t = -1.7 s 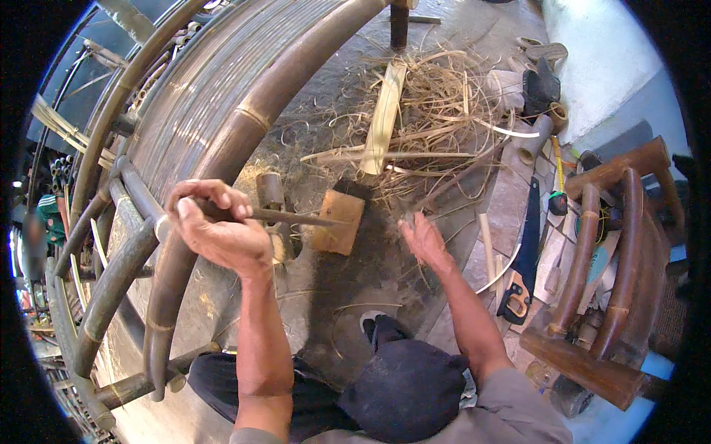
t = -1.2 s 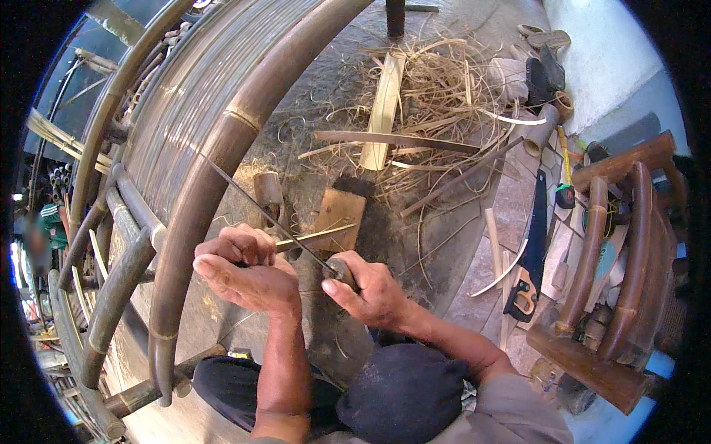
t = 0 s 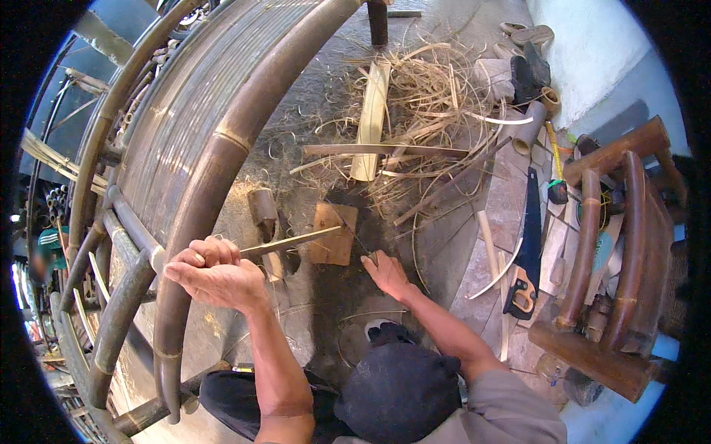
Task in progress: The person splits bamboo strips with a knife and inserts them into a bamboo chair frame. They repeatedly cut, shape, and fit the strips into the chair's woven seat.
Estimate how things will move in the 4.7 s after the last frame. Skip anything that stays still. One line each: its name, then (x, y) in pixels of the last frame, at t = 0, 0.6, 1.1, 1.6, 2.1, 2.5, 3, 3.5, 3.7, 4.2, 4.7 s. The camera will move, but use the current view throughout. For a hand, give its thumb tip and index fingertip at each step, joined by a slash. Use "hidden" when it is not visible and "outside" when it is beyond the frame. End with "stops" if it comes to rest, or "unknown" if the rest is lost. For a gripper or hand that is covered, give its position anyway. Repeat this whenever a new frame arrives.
long knife with wooden handle: (355, 236) (296, 252) (340, 241) (359, 238) (385, 218) (314, 230) (315, 244) (401, 179) (304, 274) (418, 170) (406, 163)
thin bamboo strip: (278, 244) (287, 239) (268, 246) (269, 242) (294, 187) (328, 234) (320, 264) (303, 308) (315, 287) (303, 243) (348, 154)
left hand: (159, 269)/(198, 261) (194, 258)/(235, 262) (168, 261)/(205, 266) (170, 255)/(207, 262) (309, 198)/(314, 194) (336, 233)/(339, 229) (322, 258)/(326, 242) (309, 315)/(306, 291) (315, 280)/(312, 260) (312, 253)/(315, 246) (360, 171)/(354, 153)
right hand: (364, 260)/(376, 261) (311, 278)/(323, 264) (345, 266)/(361, 265) (363, 261)/(377, 262) (385, 238)/(396, 235) (365, 235)/(376, 227) (364, 254)/(376, 243) (405, 210)/(415, 205) (359, 271)/(368, 260) (413, 203)/(414, 202) (425, 237)/(407, 212)

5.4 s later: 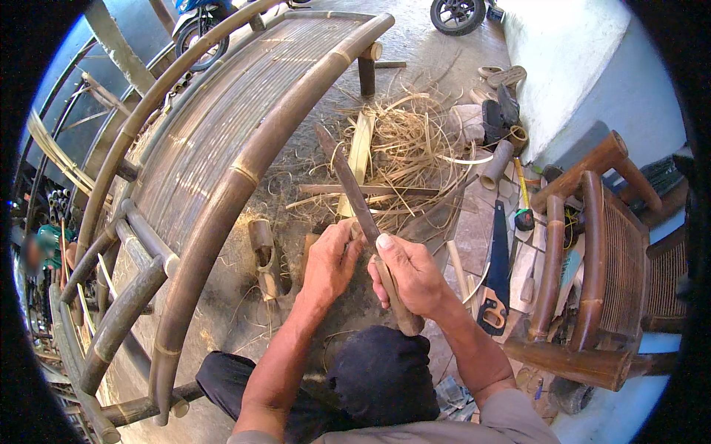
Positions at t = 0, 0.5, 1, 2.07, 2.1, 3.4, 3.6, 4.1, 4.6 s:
long knife with wooden handle: (359, 205) (355, 205) (361, 203) (299, 251) (298, 249) (315, 259) (274, 262) (334, 266) (268, 276)
thin bamboo strip: (355, 229) (354, 229) (357, 232) (303, 235) (305, 231) (278, 254) (276, 249) (270, 249) (273, 255)
left hand: (359, 243)/(358, 227) (356, 243)/(357, 227) (316, 200)/(311, 166) (283, 190)/(282, 174) (269, 193)/(267, 177) (235, 243)/(247, 250) (232, 237)/(244, 245) (211, 240)/(226, 247) (231, 250)/(245, 258)
right hand: (384, 237)/(369, 263) (381, 239)/(366, 264) (379, 237)/(366, 224) (314, 262)/(310, 247) (313, 263)/(310, 247) (324, 282)/(334, 280) (321, 287)/(331, 280) (340, 286)/(352, 286) (313, 307)/(320, 297)

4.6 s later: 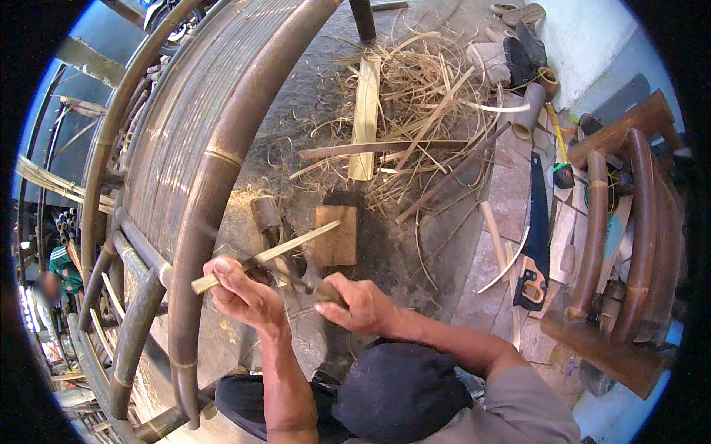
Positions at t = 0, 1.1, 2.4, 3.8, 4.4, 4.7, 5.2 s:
long knife with wooden handle: (272, 270) (336, 258) (379, 250) (308, 234) (384, 178) (291, 115) (193, 145)
thin bamboo strip: (267, 255) (259, 249) (251, 244) (303, 257) (310, 329) (149, 334) (125, 337)
left hand: (213, 261)/(234, 264) (215, 254)/(235, 253) (212, 243)/(222, 243) (309, 288)/(313, 273) (311, 343)/(331, 321) (170, 345)/(169, 328) (136, 346)/(120, 326)
right hand: (328, 301)/(336, 285) (351, 286)/(358, 274) (375, 266)/(387, 260) (365, 248)/(377, 234) (396, 170)/(403, 158) (335, 147)/(350, 137) (227, 154)/(233, 135)

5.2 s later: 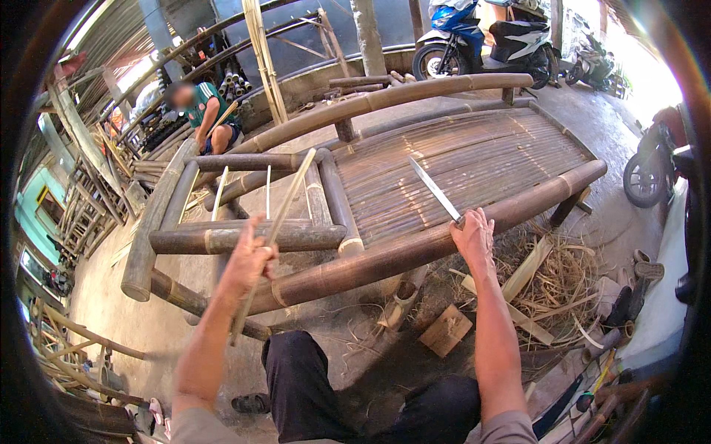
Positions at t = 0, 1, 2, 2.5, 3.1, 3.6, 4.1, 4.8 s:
long knife with wooden handle: (439, 194) (440, 197) (427, 200) (430, 200) (436, 201) (430, 198) (429, 201) (466, 371)
thin bamboo strip: (272, 235) (223, 224) (262, 200) (256, 200) (256, 206) (241, 220) hidden hidden
left hand: (271, 249)/(271, 222) (234, 226)/(230, 221) (253, 200)/(243, 197) (260, 197)/(245, 181) (246, 198)/(227, 183) (300, 253)/(280, 210) (312, 257)/(300, 219) (441, 327)/(444, 320)
right hand: (453, 225)/(465, 218) (457, 227)/(471, 214) (453, 229)/(463, 226) (457, 231)/(466, 219) (460, 230)/(468, 218) (454, 229)/(465, 218) (446, 230)/(458, 224) (451, 390)/(459, 397)

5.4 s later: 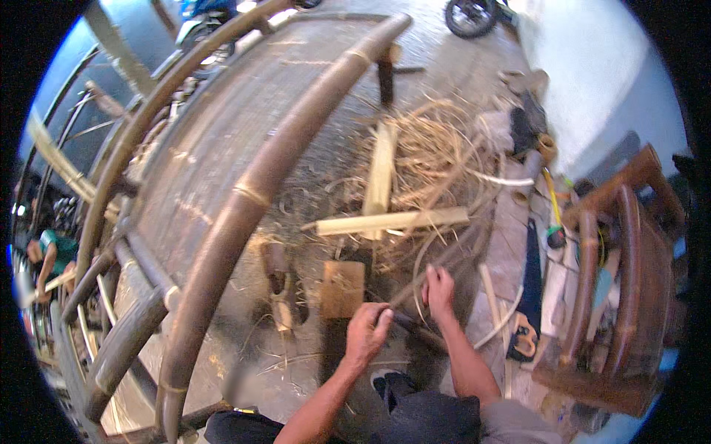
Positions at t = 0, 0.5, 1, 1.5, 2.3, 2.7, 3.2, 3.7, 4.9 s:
long knife with wooden handle: (413, 327) (405, 315) (380, 309) (347, 301) (396, 251) (326, 335) (412, 264) (383, 307) (360, 293)
thin brown bamboo strip: (428, 275) (353, 288) (369, 261) (359, 278) (349, 337) (341, 322) (355, 343) (270, 267) (280, 309)
left hand: (391, 314)/(386, 305) (358, 313)/(358, 311) (367, 305)/(368, 305) (358, 317)/(358, 312) (347, 364)/(351, 356) (340, 336)/(346, 326) (342, 387)/(351, 375) (317, 291)/(315, 280) (221, 301)/(248, 325)
right hand: (428, 268)/(426, 282) (414, 332)/(423, 313) (430, 312)/(435, 296) (385, 316)/(392, 305) (412, 272)/(424, 269) (370, 335)/(374, 327) (412, 284)/(421, 279) (387, 332)/(392, 334) (365, 315)/(376, 321)

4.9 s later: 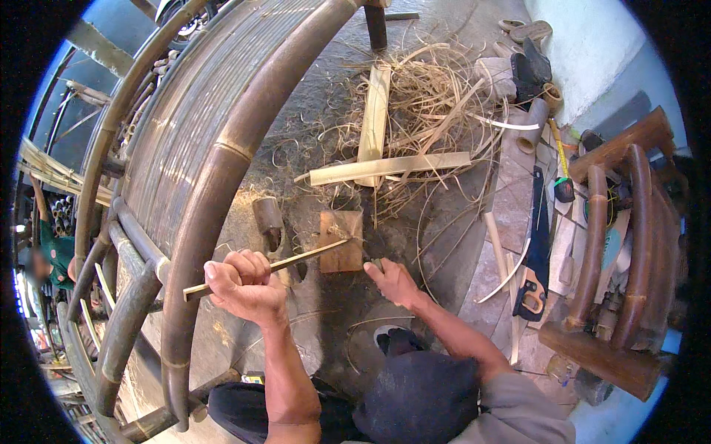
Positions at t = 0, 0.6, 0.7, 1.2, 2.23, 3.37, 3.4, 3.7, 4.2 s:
long knife with wooden handle: (358, 244) (334, 267) (349, 256) (363, 240) (393, 172) (397, 183) (403, 191) (411, 215) (400, 242)
thin brown bamboo strip: (269, 268) (282, 269) (273, 265) (268, 249) (391, 207) hidden hidden hidden (406, 220)
left hand: (202, 265)/(234, 288) (221, 270)/(250, 290) (210, 266)/(242, 287) (215, 253)/(230, 247) (396, 226)/(393, 201) (296, 109)/(292, 39) (316, 71)/(327, 1) (443, 72)/(452, 48) (387, 141)/(396, 118)
right hand: (365, 269)/(377, 275) (347, 281)/(362, 282) (349, 275)/(364, 277) (376, 270)/(383, 280) (439, 241)/(403, 222) (454, 242)/(423, 216) (453, 243)/(424, 217) (448, 246)/(424, 222) (415, 257)/(402, 236)

